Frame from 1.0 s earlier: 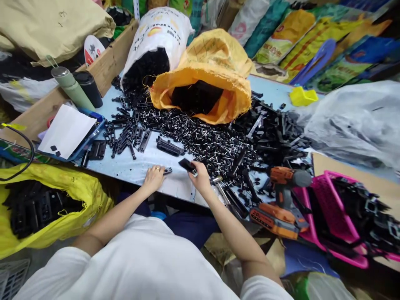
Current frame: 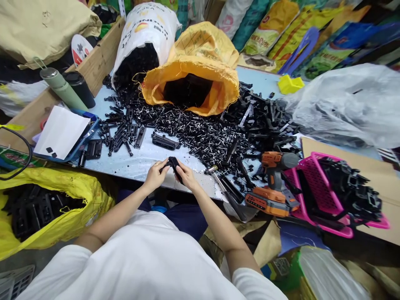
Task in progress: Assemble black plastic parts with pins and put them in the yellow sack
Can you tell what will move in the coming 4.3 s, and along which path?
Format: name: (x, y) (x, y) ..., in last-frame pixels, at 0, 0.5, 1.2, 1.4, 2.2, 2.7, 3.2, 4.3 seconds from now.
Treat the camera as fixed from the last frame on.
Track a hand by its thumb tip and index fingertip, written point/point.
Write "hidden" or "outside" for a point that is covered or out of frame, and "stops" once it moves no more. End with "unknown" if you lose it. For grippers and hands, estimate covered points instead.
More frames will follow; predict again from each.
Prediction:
black plastic housing: (176, 168) (179, 168) (168, 171) (166, 172) (176, 175) (176, 175) (171, 173) (168, 173)
short black plastic lever: (164, 167) (170, 163) (177, 173) (176, 176) (173, 179) (173, 179) (161, 180) (157, 177)
long black plastic strip: hidden hidden (203, 180) (199, 185) (200, 188) (200, 188) (200, 188) hidden
left hand: (168, 167)/(170, 159) (172, 165)/(176, 158) (174, 175)/(178, 169) (183, 187)/(181, 172) (194, 151)/(195, 151) (190, 153)/(190, 154) (161, 166)/(159, 169) (162, 179)/(157, 180)
right hand: (177, 167)/(174, 158) (176, 173)/(175, 159) (198, 179)/(200, 176) (186, 188)/(190, 185) (203, 152)/(201, 150) (199, 169)/(196, 164) (186, 178)/(188, 177) (171, 180)/(170, 166)

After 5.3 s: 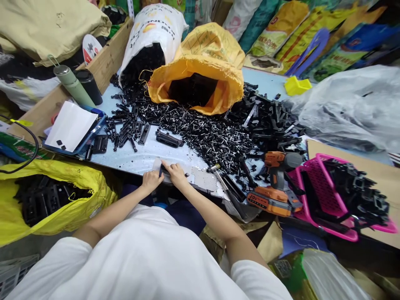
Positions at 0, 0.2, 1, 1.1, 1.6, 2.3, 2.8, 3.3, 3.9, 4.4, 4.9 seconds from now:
black plastic housing: (167, 170) (166, 169) (176, 174) (177, 173) (175, 172) (176, 173) (178, 173) (183, 201) (174, 147) (169, 145) (169, 145)
long black plastic strip: hidden hidden (181, 181) (182, 177) (185, 172) (184, 169) (187, 172) (192, 191) hidden hidden hidden
black plastic housing: hidden hidden hidden hidden hidden hidden hidden hidden hidden (221, 117) (210, 115)
left hand: (162, 174)/(157, 176) (162, 174)/(158, 175) (180, 183)/(180, 172) (181, 180)/(180, 171) (179, 183)/(180, 169) (177, 165)/(170, 168) (178, 168)/(169, 170) (170, 200)/(186, 185) (168, 138)/(165, 131) (144, 127)/(142, 125) (141, 126)/(142, 125)
right hand: (171, 170)/(163, 161) (169, 171)/(162, 161) (184, 185)/(185, 173) (185, 183)/(187, 172) (188, 182)/(185, 173) (182, 178)/(189, 177) (187, 181)/(197, 178) (173, 178)/(168, 172) (199, 130)/(202, 132) (225, 110)/(221, 118) (205, 121)/(214, 115)

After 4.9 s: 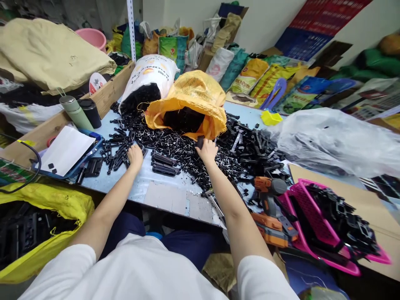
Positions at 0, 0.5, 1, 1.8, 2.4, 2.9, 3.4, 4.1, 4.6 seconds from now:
black plastic housing: (201, 142) (179, 176) (180, 176) (187, 185) (183, 190) (167, 199) (163, 193) stops
short black plastic lever: hidden (163, 190) (166, 180) (177, 180) (178, 181) (175, 189) (173, 195) (170, 198) (170, 193)
long black plastic strip: hidden hidden hidden hidden hidden hidden (191, 200) (180, 205) (181, 201)
left hand: (137, 150)/(138, 149) (158, 194)/(163, 189) (166, 182)/(168, 175) (180, 183)/(181, 175) (178, 185)/(182, 176) (164, 198)/(170, 190) (172, 197)/(175, 192) (176, 211)/(175, 194) (176, 205)/(176, 191)
right hand: (197, 147)/(204, 142) (181, 183)/(179, 171) (179, 178)/(180, 170) (188, 178)/(182, 170) (183, 186)/(181, 172) (221, 178)/(225, 170) (197, 203)/(200, 199) (181, 209)/(184, 206) (182, 204)/(186, 201)

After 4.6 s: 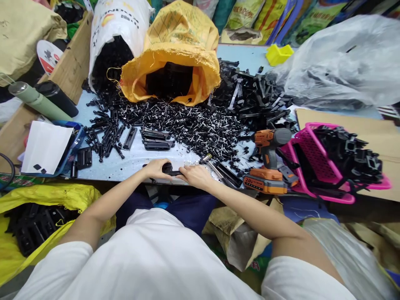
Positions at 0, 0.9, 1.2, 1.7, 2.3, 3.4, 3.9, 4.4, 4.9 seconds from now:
short black plastic lever: (167, 168) hidden hidden hidden hidden hidden (166, 176) (166, 176) (156, 178)
long black plastic strip: (177, 173) (181, 168) (182, 168) (180, 166) (177, 167) (171, 172) (180, 180) stops
small metal hammer: (216, 171) (215, 172) (211, 166) (191, 167) (206, 169) stops
left hand: (173, 178)/(171, 165) (196, 187)/(193, 168) (199, 189)/(193, 167) (196, 185)/(191, 166) (162, 166)/(158, 168) (170, 176)/(167, 166) (183, 152)/(186, 152) (148, 166)/(150, 164) (151, 172)/(154, 167)
right hand: (178, 176)/(183, 172) (216, 175)/(221, 176) (217, 173)/(218, 175) (195, 177)/(192, 182) (194, 169)/(198, 161) (178, 174)/(184, 170) (205, 159)/(203, 157) (204, 140)/(202, 138) (180, 170)/(179, 172)

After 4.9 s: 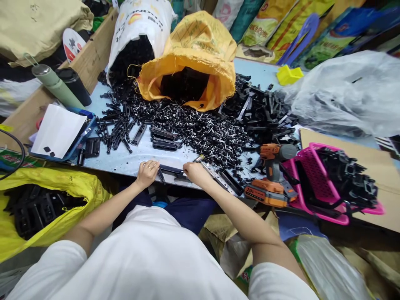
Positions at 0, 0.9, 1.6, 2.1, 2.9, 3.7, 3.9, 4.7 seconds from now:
black plastic housing: (170, 169) (173, 171) (176, 176) (187, 226) (165, 149) stops
long black plastic strip: (186, 178) (184, 174) (183, 180) (215, 241) hidden hidden hidden hidden
black plastic housing: hidden hidden hidden hidden (236, 173) (171, 165) stops
left hand: (158, 169)/(161, 164) (179, 180)/(178, 169) (174, 175)/(169, 172) (168, 203)/(182, 210) (149, 139)/(141, 133) (163, 162)/(163, 158) (163, 160)/(165, 154) (168, 159)/(172, 150)
right hand: (187, 170)/(185, 172) (185, 179)/(184, 170) (185, 179)/(195, 178) (200, 212)/(183, 206) (221, 171)/(231, 160) (173, 155)/(170, 148) (174, 156)/(171, 148) (173, 164)/(174, 150)

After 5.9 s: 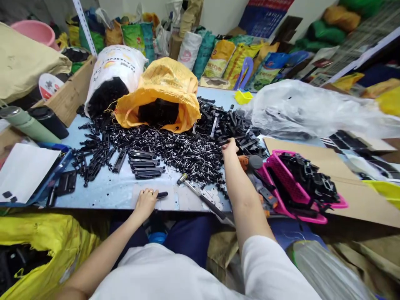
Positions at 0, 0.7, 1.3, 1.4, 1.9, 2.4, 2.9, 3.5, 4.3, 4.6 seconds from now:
black plastic housing: (157, 195) (150, 208) (151, 202) (151, 203) (159, 202) (159, 202) (153, 203) (156, 203) (166, 225) (141, 187)
short black plastic lever: hidden (162, 200) (161, 200) (161, 201) (159, 204) (159, 204) (146, 207) hidden hidden hidden
long black plastic strip: hidden (172, 221) (173, 207) (173, 207) (175, 209) (175, 209) (175, 209) (164, 206) (172, 222) hidden
left hand: (157, 198)/(159, 190) (164, 204)/(167, 200) (168, 210)/(165, 195) (166, 208)/(164, 197) (173, 172)/(173, 168) (157, 176)/(154, 172) (141, 196)/(141, 192) (156, 208)/(157, 198) (153, 238)/(170, 210) (163, 196)/(159, 182)

